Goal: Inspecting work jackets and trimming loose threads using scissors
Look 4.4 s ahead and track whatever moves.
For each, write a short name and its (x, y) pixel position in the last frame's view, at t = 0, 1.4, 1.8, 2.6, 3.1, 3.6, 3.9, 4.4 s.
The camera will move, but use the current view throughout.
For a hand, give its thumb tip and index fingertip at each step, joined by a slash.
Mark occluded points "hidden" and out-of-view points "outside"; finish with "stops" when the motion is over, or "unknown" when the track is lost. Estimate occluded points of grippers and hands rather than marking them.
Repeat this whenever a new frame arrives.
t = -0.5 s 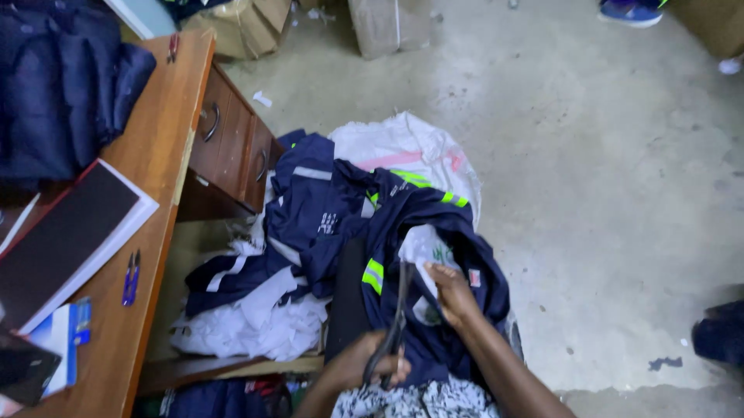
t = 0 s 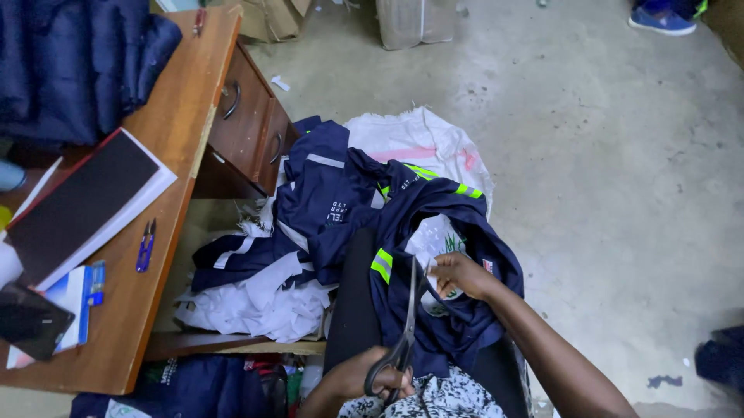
large black-handled scissors: (408, 332) (412, 300) (406, 294) (393, 242) (437, 290) (431, 221) (396, 249) (168, 300)
navy work jacket with neon yellow reflective stripes: (442, 267) (424, 250) (422, 246) (441, 259) (439, 264) (446, 269) (446, 274) (452, 265)
left hand: (412, 380)/(410, 384) (431, 320)/(433, 326) (421, 310)/(415, 318) (418, 277)/(408, 259) (458, 326)/(448, 315) (425, 250)/(417, 230) (410, 250)/(397, 246) (193, 342)/(171, 335)
right hand: (424, 271)/(435, 279) (402, 251)/(407, 260) (402, 259)/(402, 265) (483, 226)/(489, 224) (459, 229)/(451, 223) (427, 294)/(434, 273) (452, 297)/(443, 277) (374, 312)/(371, 307)

